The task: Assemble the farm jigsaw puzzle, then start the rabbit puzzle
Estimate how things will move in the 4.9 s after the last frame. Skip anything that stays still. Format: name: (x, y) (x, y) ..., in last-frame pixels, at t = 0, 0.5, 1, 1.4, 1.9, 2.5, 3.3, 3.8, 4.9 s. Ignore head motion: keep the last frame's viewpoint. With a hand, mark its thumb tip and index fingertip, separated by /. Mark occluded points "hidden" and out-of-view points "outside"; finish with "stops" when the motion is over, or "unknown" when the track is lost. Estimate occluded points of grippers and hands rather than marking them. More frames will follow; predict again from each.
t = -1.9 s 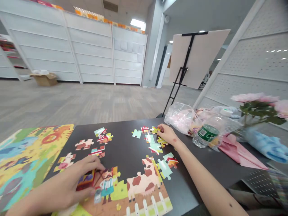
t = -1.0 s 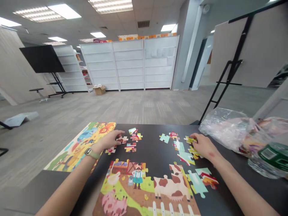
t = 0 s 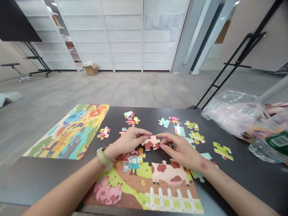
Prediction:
brown-spotted cow body puzzle piece: (151, 143) (152, 144) (152, 148) (159, 151) (159, 152) (154, 141) stops
cow face puzzle piece: (104, 133) (104, 133) (104, 133) (104, 133) (104, 133) (104, 133) (104, 133) (119, 127) (151, 155)
left hand: (149, 137)/(154, 136) (149, 138)/(152, 134) (149, 141)/(152, 138) (151, 146)/(155, 144) (154, 155)/(160, 151) (122, 137)/(127, 124) (118, 132)/(120, 125) (123, 129)/(119, 128) (154, 151)/(148, 153)
right hand: (162, 144)/(155, 138) (162, 144)/(158, 145) (163, 148)/(160, 150) (169, 150)/(167, 152) (175, 138)/(167, 141) (172, 137)/(167, 140) (172, 136)/(167, 139) (173, 137)/(166, 139) (157, 151)/(152, 148)

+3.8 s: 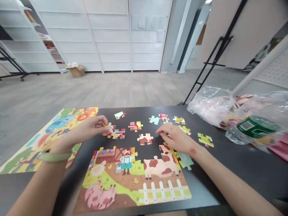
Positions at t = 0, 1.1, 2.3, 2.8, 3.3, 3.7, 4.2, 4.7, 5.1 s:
brown-spotted cow body puzzle piece: (145, 139) (145, 139) (145, 139) (145, 139) (152, 133) (148, 148) (148, 153) stops
cow face puzzle piece: (108, 129) (143, 153) (140, 153) (141, 154) (141, 153) (137, 153) stops
left hand: (113, 130)/(109, 130) (145, 148)/(140, 151) (135, 147)/(137, 151) (133, 145)/(135, 148) (135, 153)/(134, 151) (133, 155)/(130, 151) (133, 156)/(141, 153) (137, 160)/(147, 162) (139, 157)/(147, 160)
right hand: (162, 133)/(156, 136) (148, 148)/(143, 146) (144, 154)/(144, 156) (165, 129)/(158, 126) (157, 137)/(154, 136) (159, 151)/(154, 151) (157, 155)/(153, 158) (156, 156)/(151, 155) (155, 156)/(156, 158)

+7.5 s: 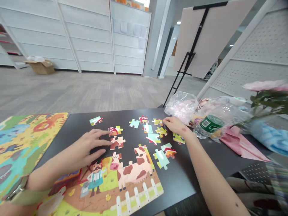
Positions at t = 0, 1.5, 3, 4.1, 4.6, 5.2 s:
brown-spotted cow body puzzle piece: (117, 143) (110, 139) (113, 141) stops
green foliage edge puzzle piece: (178, 138) (178, 138) (193, 148) hidden (182, 139) (178, 137)
left hand: (103, 148)/(112, 144) (102, 146)/(106, 141) (102, 147)/(106, 141) unknown
right hand: (164, 120)/(163, 124) (164, 127)/(162, 126) (200, 147)/(195, 149) unknown

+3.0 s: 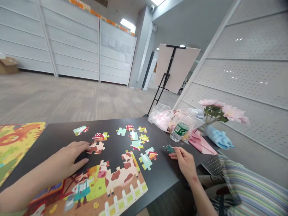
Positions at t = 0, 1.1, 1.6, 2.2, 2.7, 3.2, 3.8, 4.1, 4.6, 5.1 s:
green foliage edge puzzle piece: (169, 149) hidden (160, 142) (158, 142) (158, 142) (164, 151) (160, 148) stops
light blue sky puzzle piece: (145, 161) (145, 161) (145, 161) (145, 161) (145, 161) (145, 161) (145, 161) (146, 164) (146, 154) (148, 150)
blue, red and orange roof puzzle piece: (152, 154) (152, 154) (152, 154) (152, 154) (152, 154) (152, 154) (152, 154) (152, 154) (152, 154) (151, 139)

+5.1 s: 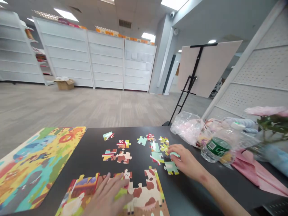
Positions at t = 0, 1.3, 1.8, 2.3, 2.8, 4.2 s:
brown-spotted cow body puzzle piece: (124, 157) (124, 157) (124, 157) (125, 157) (138, 178) (137, 172)
left hand: (126, 213)/(133, 201) (112, 156)/(118, 153) (107, 159)/(116, 151) (120, 159)/(122, 157) (133, 183)/(133, 177) (134, 166)/(135, 155)
right hand: (172, 154)/(166, 154) (166, 140)/(161, 138) (166, 140)/(161, 138) (160, 138)/(156, 136) (149, 186)/(144, 176) (145, 173)/(135, 165)

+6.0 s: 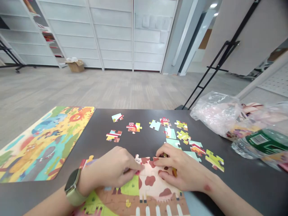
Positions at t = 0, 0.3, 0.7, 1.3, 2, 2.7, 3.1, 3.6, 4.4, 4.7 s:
brown-spotted cow body puzzle piece: (148, 164) (156, 169) stops
green foliage edge puzzle piece: (215, 160) (215, 160) (215, 160) (216, 162) (208, 158) hidden hidden hidden hidden hidden
light blue sky puzzle piece: (193, 157) (193, 157) (193, 157) (193, 157) (193, 157) (195, 152) (198, 155) (199, 150) stops
blue, red and orange roof puzzle piece: (197, 148) (197, 148) (197, 148) (197, 148) (197, 148) (206, 145) (207, 147) (211, 145) stops
left hand: (134, 169)/(134, 179) (133, 169)/(131, 177) (136, 163)/(135, 170) (107, 123)/(105, 126) (139, 215)/(141, 191) outside/(161, 188) (116, 135)/(126, 128) (108, 128)/(113, 128) (108, 130)/(114, 129) (109, 130)/(115, 130)
right hand: (163, 171)/(154, 171) (171, 153)/(163, 155) (179, 140)/(170, 142) (214, 165)/(209, 150) (205, 162)/(201, 146) (204, 158)/(200, 146) (205, 163)/(193, 153) (205, 165)/(195, 153) (213, 165)/(203, 150) (213, 166)/(203, 151)

